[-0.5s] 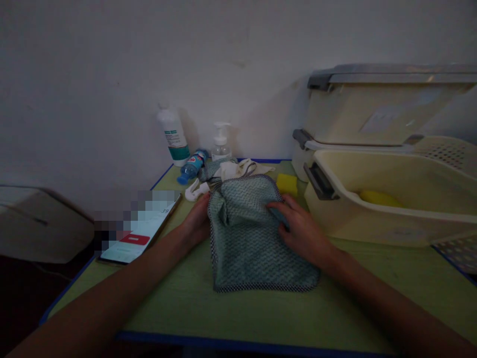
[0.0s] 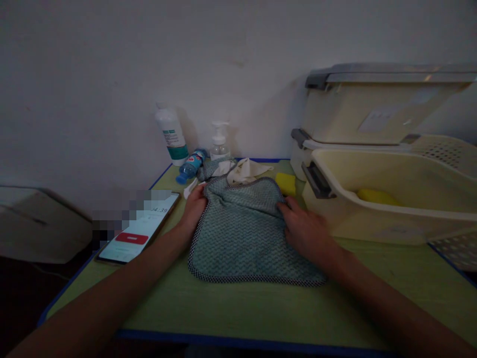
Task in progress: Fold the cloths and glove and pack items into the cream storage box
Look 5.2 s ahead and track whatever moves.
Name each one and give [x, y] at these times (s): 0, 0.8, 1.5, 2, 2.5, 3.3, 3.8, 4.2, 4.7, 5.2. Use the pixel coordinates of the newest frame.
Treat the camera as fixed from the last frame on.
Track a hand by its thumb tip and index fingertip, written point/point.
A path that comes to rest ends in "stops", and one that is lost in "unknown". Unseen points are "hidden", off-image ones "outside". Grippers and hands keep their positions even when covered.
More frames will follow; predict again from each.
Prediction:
teal textured cloth with checkered trim: [247, 234] [250, 249] [249, 262] [250, 259] [252, 260] [251, 257] [253, 257] [252, 271] [235, 258] [251, 261]
left hand: [218, 190]/[218, 184] [232, 219]/[227, 224] [245, 233]/[249, 209] [248, 234]/[249, 207] [239, 225]/[242, 212] [245, 268]/[250, 223] [247, 275]/[248, 272] [248, 309]/[268, 254] [233, 228]/[238, 209] [237, 243]/[240, 213]
right hand: [291, 221]/[279, 212] [273, 226]/[265, 231] [257, 233]/[253, 210] [257, 231]/[257, 204] [263, 225]/[260, 206] [256, 280]/[250, 223] [267, 263]/[246, 239] [261, 305]/[246, 236] [263, 302]/[239, 255] [264, 271]/[252, 225]

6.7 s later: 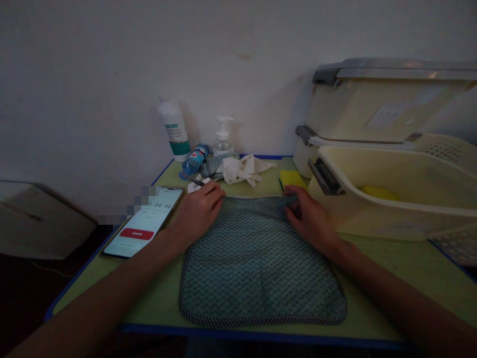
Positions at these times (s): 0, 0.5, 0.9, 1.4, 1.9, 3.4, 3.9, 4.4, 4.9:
teal textured cloth with checkered trim: [258, 259] [259, 258] [257, 257] [251, 211] [254, 213] [254, 216] stops
left hand: [221, 195]/[225, 198] [217, 190]/[216, 192] [220, 189]/[217, 195] [215, 197]/[220, 200] [214, 210]/[214, 216] [213, 240]/[216, 241] [207, 235]/[212, 238] [213, 230]/[213, 238] unknown
right hand: [288, 207]/[282, 190] [290, 202]/[283, 203] [285, 203]/[286, 208] [284, 207]/[280, 213] [296, 220]/[293, 231] [297, 241]/[290, 244] [295, 240]/[293, 246] [294, 237]/[293, 245] [299, 230]/[299, 240]

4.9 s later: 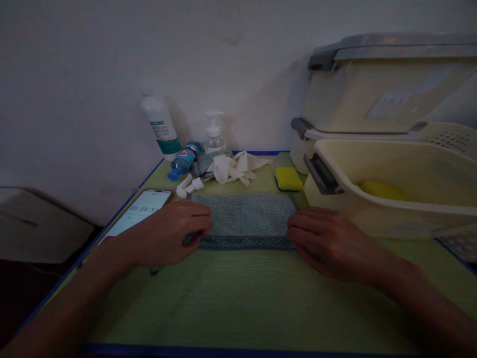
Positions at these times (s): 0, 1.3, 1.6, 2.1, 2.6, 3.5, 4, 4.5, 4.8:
teal textured cloth with checkered trim: [245, 221] [244, 222] [243, 222] [242, 222] [241, 221] [242, 221] [242, 243] [216, 237] [217, 237]
right hand: [292, 235]/[293, 245] [283, 247]/[285, 256] [277, 248]/[280, 254] [277, 246]/[280, 254] [278, 248]/[277, 253] [288, 243]/[276, 254] [286, 232]/[271, 240] [291, 229]/[289, 236] [305, 255]/[304, 269]

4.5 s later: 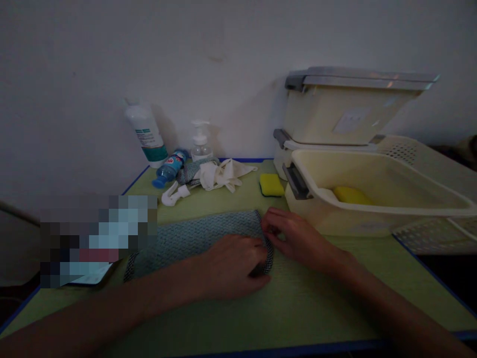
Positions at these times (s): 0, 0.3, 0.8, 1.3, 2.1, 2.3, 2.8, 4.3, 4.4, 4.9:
teal textured cloth with checkered trim: [200, 244] [201, 244] [201, 244] [200, 244] [201, 244] [202, 243] [200, 242] [203, 250] [205, 251] [210, 254]
left hand: [263, 271]/[257, 271] [259, 266]/[258, 271] [254, 265]/[258, 271] [255, 265]/[257, 272] [261, 273]/[259, 283] [266, 273]/[262, 286] [262, 272]/[270, 260] [272, 316]/[282, 266] [274, 324]/[284, 271] [280, 344]/[295, 280]
right hand: [271, 232]/[269, 238] [282, 256]/[282, 269] [292, 260]/[272, 276] [289, 261]/[275, 277] [289, 262]/[281, 278] [290, 262]/[277, 276] [283, 244]/[276, 254] [259, 233]/[247, 237] [252, 240]/[238, 243] [254, 223]/[247, 218]

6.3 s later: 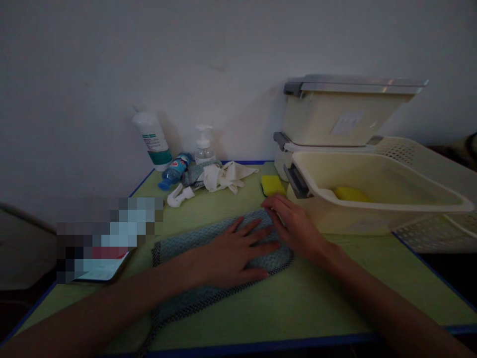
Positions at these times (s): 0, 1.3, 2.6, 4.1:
teal textured cloth with checkered trim: [218, 249] [226, 246] [230, 232] [229, 234]
right hand: [271, 210]/[258, 209] [243, 230]/[243, 209] [244, 224]/[247, 199] unknown

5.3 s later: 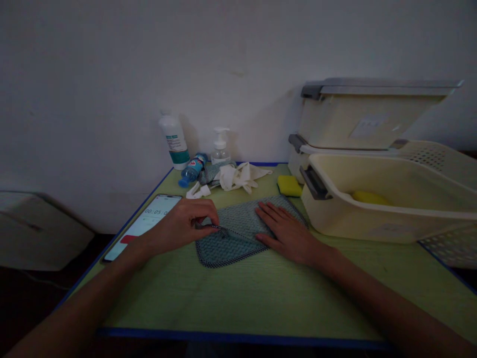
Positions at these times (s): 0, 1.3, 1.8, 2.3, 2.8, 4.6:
teal textured cloth with checkered trim: [246, 231] [244, 232] [247, 233] [247, 233] [255, 246] [249, 282]
left hand: [220, 225]/[217, 229] [227, 246]/[234, 231] [229, 266]/[243, 228] [238, 272]/[244, 229] [248, 291]/[254, 245] [236, 259]/[250, 233]
right hand: [255, 235]/[255, 210] [255, 236]/[255, 210] [257, 236]/[257, 211] [269, 224]/[267, 219] [271, 222]/[260, 214] unknown

